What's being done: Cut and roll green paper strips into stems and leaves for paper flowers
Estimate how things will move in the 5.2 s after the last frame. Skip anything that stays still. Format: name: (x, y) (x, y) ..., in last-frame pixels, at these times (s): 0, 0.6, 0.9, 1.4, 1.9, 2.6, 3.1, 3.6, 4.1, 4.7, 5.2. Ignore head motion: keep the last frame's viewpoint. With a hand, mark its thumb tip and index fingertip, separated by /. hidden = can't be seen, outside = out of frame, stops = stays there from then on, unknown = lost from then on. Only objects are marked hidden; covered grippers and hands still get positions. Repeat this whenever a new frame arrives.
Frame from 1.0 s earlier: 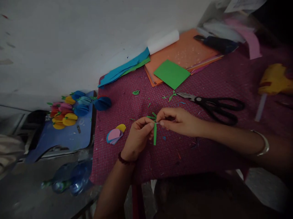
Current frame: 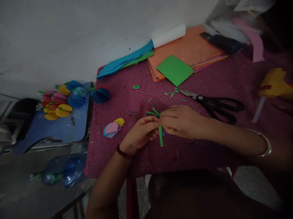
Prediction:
green paper strip: (161, 136) (160, 136) (161, 134) (167, 133) (163, 134) (159, 130) (163, 133) (160, 134) (161, 132) (161, 128) (159, 130)
left hand: (162, 124)/(159, 125) (159, 128)/(158, 131) (160, 127)/(160, 129) (161, 126)/(162, 128) (161, 125)/(160, 129) (157, 124)/(157, 129) (161, 125)/(159, 131) (161, 127)/(160, 131) (161, 123)/(158, 128) (159, 123)/(159, 124) (158, 120)/(156, 124)
right hand: (164, 123)/(164, 127) (165, 123)/(162, 125) (165, 122)/(165, 124) (165, 121)/(164, 125) (162, 122)/(163, 130) (164, 119)/(161, 121) (165, 123)/(165, 126) (164, 124)/(163, 125) (166, 123)/(166, 127) (163, 121)/(160, 121) (165, 123)/(161, 124)

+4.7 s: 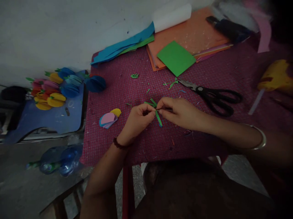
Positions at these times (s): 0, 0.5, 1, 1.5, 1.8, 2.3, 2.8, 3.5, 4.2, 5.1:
green paper strip: (159, 119) (157, 120) (149, 118) (153, 116) (155, 112) (154, 116) (155, 110) (156, 115) stops
left hand: (156, 114)/(156, 115) (155, 110)/(154, 114) (157, 110)/(154, 115) (155, 105)/(155, 113) (159, 112)/(155, 113) (155, 109)/(154, 114) (153, 110)/(154, 115) (156, 108)/(155, 114) stops

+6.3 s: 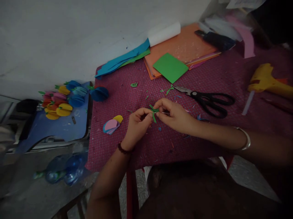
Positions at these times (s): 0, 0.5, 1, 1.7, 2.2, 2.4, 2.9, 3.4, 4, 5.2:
left hand: (154, 114)/(153, 117) (152, 114)/(152, 119) (153, 113)/(153, 118) (155, 114)/(153, 120) (154, 120)/(155, 122) (154, 120)/(156, 121) (154, 112)/(153, 117) (154, 112)/(153, 119) (153, 113)/(155, 121) (158, 115)/(157, 123)
right hand: (157, 114)/(155, 112) (159, 115)/(153, 117) (156, 115)/(157, 117) (159, 117)/(159, 120) (158, 114)/(158, 121) (157, 113)/(157, 118) (158, 114)/(156, 117) (159, 115)/(154, 117) (159, 117)/(155, 118) (161, 117)/(161, 120)

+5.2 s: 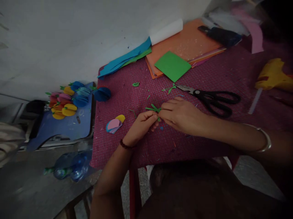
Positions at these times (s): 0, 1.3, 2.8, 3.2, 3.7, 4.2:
thin white stick: hidden (163, 121) (164, 116) (164, 115) (170, 103) (166, 111)
left hand: (159, 115)/(158, 123) (162, 125)/(161, 128) (160, 117)/(155, 118) (158, 119)/(157, 117) (134, 107)/(135, 107) (155, 114)/(153, 114)
right hand: (163, 117)/(163, 120) (166, 121)/(161, 122) (160, 119)/(161, 121) (161, 118)/(161, 120) (166, 107)/(168, 108) (166, 112)/(165, 113)

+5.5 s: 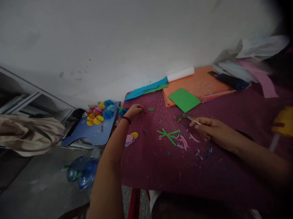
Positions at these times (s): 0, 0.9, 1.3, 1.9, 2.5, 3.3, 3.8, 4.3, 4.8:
thin white stick: (195, 122) (199, 129) (197, 135) (207, 131) (205, 127) (185, 132) (178, 140) (189, 131) (191, 134)
green paper strip: (171, 133) (171, 133) (159, 140) (177, 141) (170, 133) (164, 126) (166, 125) (168, 124) (173, 131)
left hand: (144, 110)/(144, 110) (148, 128)/(147, 131) (164, 135)/(160, 135) (200, 139)/(195, 139) (172, 125)/(174, 131) (155, 120)/(167, 126) (170, 131)/(174, 130) (169, 134)/(168, 133) (175, 140)/(171, 138)
right hand: (192, 125)/(190, 127) (191, 130)/(193, 134) (189, 136)/(190, 138) (197, 136)/(196, 136) (193, 129)/(193, 130) (173, 136)/(173, 134) (174, 139)/(172, 138) (175, 133)/(178, 136) (175, 136)/(180, 138)

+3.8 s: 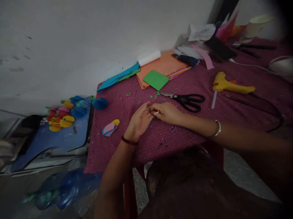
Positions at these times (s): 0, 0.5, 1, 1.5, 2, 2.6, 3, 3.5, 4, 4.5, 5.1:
thin white stick: (157, 113) (164, 100) (165, 101) (165, 104) (154, 97) (156, 104) (159, 100) (160, 105) (159, 105) (155, 100) (150, 106)
green paper strip: (145, 105) (146, 103) (151, 108) (147, 112) (145, 105) (149, 107) (152, 108) (153, 112) (151, 117) (150, 110) (149, 112)
left hand: (148, 106)/(151, 104) (147, 105)/(147, 106) (153, 111)/(150, 111) (153, 110)/(152, 112) (148, 107)/(149, 106) (149, 111)/(153, 108) (149, 111)/(146, 104) (153, 110)/(154, 113) (153, 110)/(152, 114) (151, 110)/(149, 109) (149, 109)/(150, 108)
right hand: (153, 113)/(151, 113) (153, 106)/(156, 108) (153, 107)/(157, 108) (155, 109)/(156, 109) (156, 99)/(154, 103) (151, 111)/(154, 109) (155, 105)/(158, 104) (153, 111)/(156, 111) (153, 109)/(156, 110) (155, 102)/(156, 104) (153, 107)/(149, 104)

